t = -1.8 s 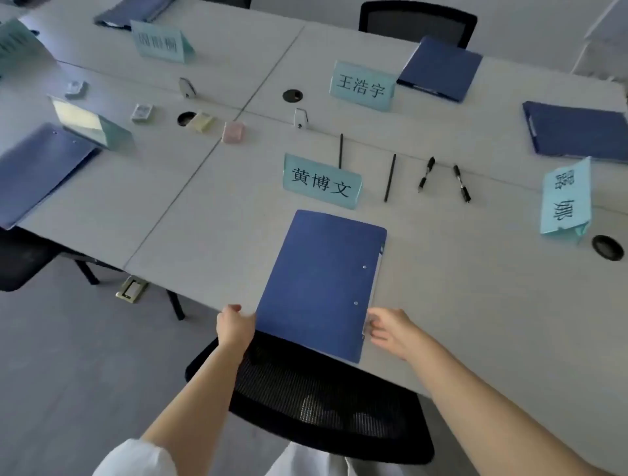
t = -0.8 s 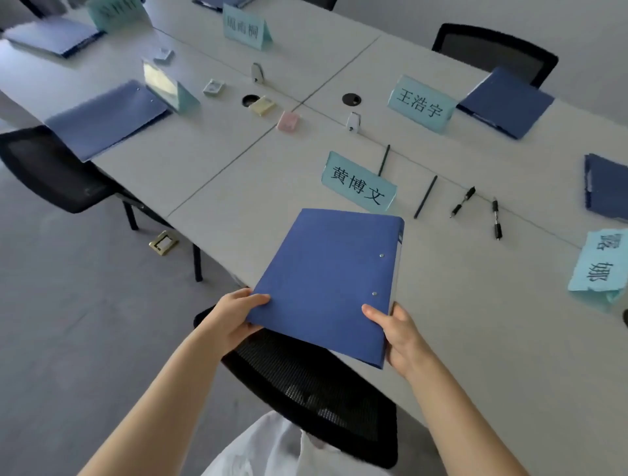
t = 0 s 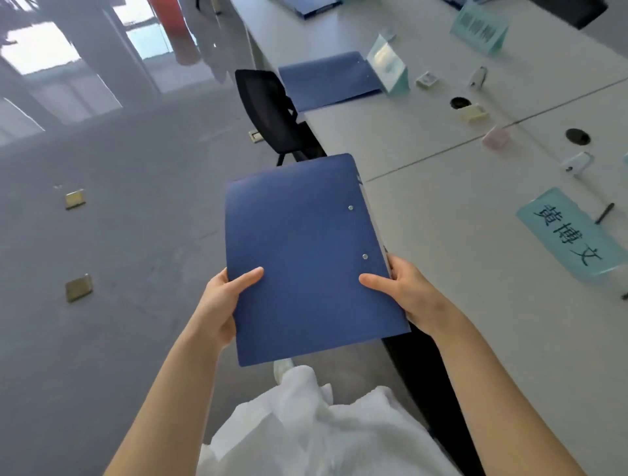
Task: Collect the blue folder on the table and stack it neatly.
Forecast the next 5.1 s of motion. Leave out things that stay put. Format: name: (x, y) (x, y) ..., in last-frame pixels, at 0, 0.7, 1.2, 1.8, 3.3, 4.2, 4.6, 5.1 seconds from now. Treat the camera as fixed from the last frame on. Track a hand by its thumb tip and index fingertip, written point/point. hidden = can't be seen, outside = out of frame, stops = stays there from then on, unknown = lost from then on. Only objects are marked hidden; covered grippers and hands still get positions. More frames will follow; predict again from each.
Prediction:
blue folder: (307, 259) (197, 150) (172, 67) (166, 23) outside hidden hidden hidden
blue folder: (329, 80) (329, 80) (329, 80) (329, 80) (204, 28) (154, 2) outside outside
left hand: (265, 269)/(265, 262) (167, 142)/(173, 142) (151, 68)/(157, 73) (146, 15)/(152, 22) outside outside outside outside
right hand: (361, 276)/(358, 259) (262, 154)/(266, 154) (288, 101)/(289, 107) (303, 99)/(303, 120) (229, 6)/outside outside outside outside

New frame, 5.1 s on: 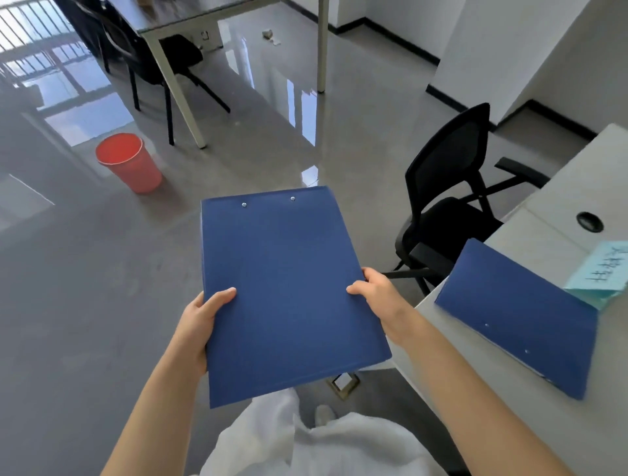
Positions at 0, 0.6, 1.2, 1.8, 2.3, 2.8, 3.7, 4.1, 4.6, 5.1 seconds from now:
blue folder: (287, 292) (332, 189) (388, 158) (394, 152) (389, 140) (348, 115) hidden hidden hidden hidden
blue folder: (520, 314) (520, 314) (517, 312) (515, 314) (505, 266) (438, 130) (420, 42) (458, 33) (522, 30) (610, 34)
left hand: (237, 289)/(239, 286) (303, 148)/(309, 152) (379, 117)/(383, 118) (389, 106)/(392, 110) (382, 85)/(383, 98) (349, 58)/(349, 77) outside/(408, 11) outside outside outside
right hand: (349, 288)/(340, 278) (384, 210)/(376, 211) (467, 282)/(454, 302) (457, 279)/(453, 291) (464, 230)/(476, 234) (404, 136)/(421, 130) (450, 27)/(454, 28) (493, 6)/(481, 17) outside/(547, 12) outside

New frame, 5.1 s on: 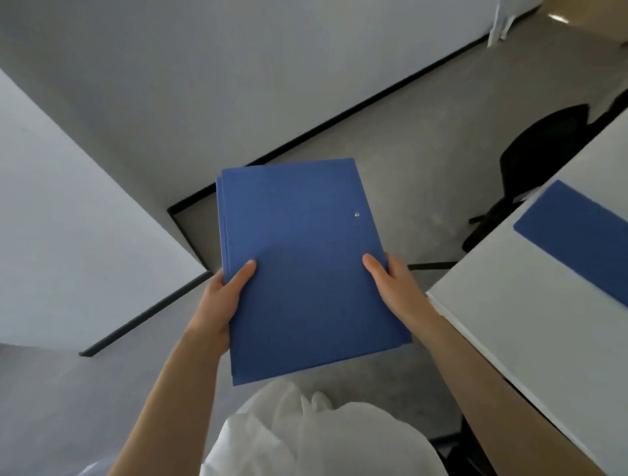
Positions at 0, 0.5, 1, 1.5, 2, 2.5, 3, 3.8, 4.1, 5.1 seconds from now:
blue folder: (304, 267) (334, 154) (414, 119) (465, 97) (476, 83) (469, 83) (469, 65) hidden hidden hidden
blue folder: (581, 238) (581, 238) (581, 238) (581, 238) (561, 234) (570, 224) (558, 98) (509, 55) (544, 40) (614, 14)
left hand: (256, 262)/(259, 261) (307, 131)/(307, 133) (398, 97)/(396, 99) (456, 73)/(450, 80) (473, 58)/(467, 67) (466, 57)/(461, 66) (465, 41)/(460, 51) (503, 10)/(499, 16) outside/(531, 9) outside
right hand: (363, 252)/(356, 258) (381, 158)/(376, 170) (472, 150)/(452, 160) (513, 206)/(523, 213) (493, 214)/(493, 209) (527, 187)/(536, 195) (520, 74)/(523, 89) (536, 53)/(529, 59) (611, 24)/(589, 42) outside

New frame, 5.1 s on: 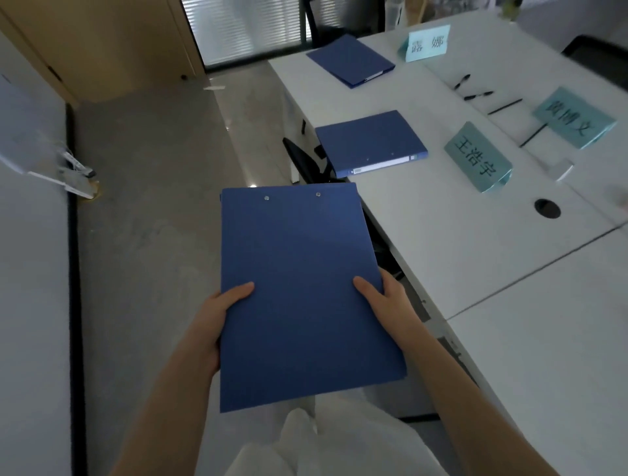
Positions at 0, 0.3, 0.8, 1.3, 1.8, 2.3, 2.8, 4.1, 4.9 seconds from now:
blue folder: (302, 292) (292, 208) (249, 130) (211, 87) (235, 70) (211, 47) hidden hidden hidden
blue folder: (371, 142) (371, 142) (371, 142) (371, 144) (366, 100) (283, 91) (223, 82) (228, 10) outside
left hand: (258, 285)/(262, 285) (251, 198)/(257, 202) (218, 131)/(224, 142) (188, 84)/(194, 93) (216, 65)/(220, 72) (221, 40)/(226, 57) (189, 43)/(193, 57) outside outside
right hand: (355, 276)/(357, 266) (345, 192)/(342, 196) (342, 160)/(337, 164) (342, 151)/(340, 156) (331, 91)/(343, 105) (303, 71)/(304, 66) (259, 62)/(266, 72) outside outside

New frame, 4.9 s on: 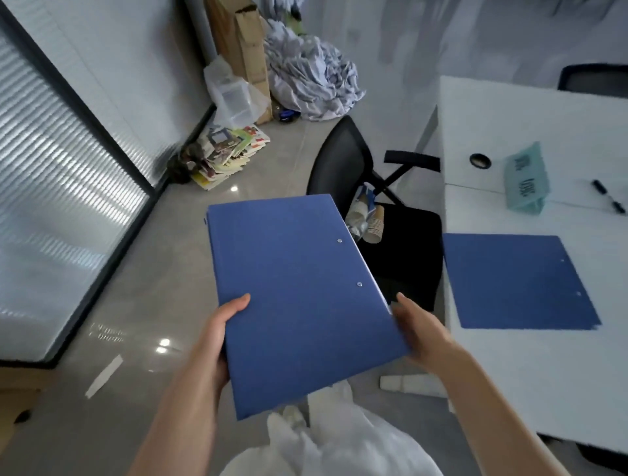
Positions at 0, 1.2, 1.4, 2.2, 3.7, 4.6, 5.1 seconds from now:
blue folder: (297, 299) (339, 212) (340, 207) (318, 185) hidden hidden hidden
blue folder: (518, 282) (505, 282) (502, 271) (401, 161) (257, 80) (311, 24) (377, 23)
left hand: (253, 297)/(266, 299) (312, 191)/(316, 199) (313, 186)/(317, 194) (311, 170)/(316, 174) (213, 36)/(231, 56) outside outside/(370, 1)
right hand: (396, 295)/(377, 315) (449, 310)/(444, 300) (447, 295)/(449, 289) (439, 225)/(438, 201) (277, 69)/(281, 78) (325, 5)/(328, 14) (390, 6)/(391, 16)

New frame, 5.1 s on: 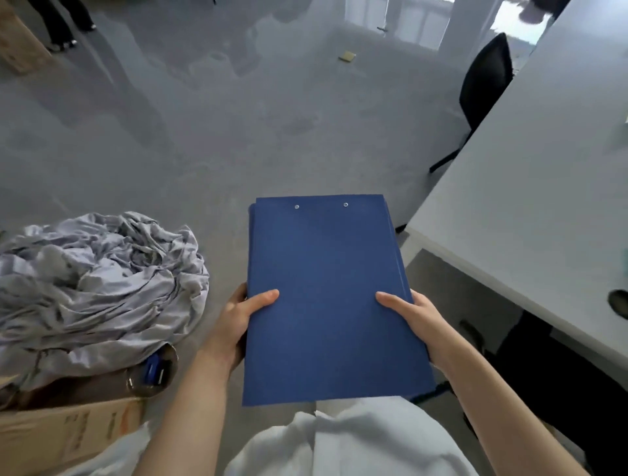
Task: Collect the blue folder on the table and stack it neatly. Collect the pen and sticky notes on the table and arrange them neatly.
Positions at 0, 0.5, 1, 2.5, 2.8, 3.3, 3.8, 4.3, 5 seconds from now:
blue folder: (330, 299) (356, 163) (391, 100) (521, 148) (510, 154) (544, 161) (526, 195) (517, 195) (512, 196)
left hand: (281, 297)/(278, 284) (318, 156)/(315, 155) (368, 83)/(371, 89) (511, 131)/(548, 130) (494, 139)/(524, 132) (516, 145)/(542, 145) (525, 174)/(536, 183) (513, 172)/(527, 183) (537, 154)/(540, 161)
right hand: (377, 292)/(374, 289) (393, 167)/(389, 173) (413, 127)/(416, 134) (509, 180)/(526, 193) (496, 182)/(510, 197) (516, 185)/(547, 202) (500, 214)/(504, 230) (489, 214)/(494, 230) (553, 234)/(564, 250)

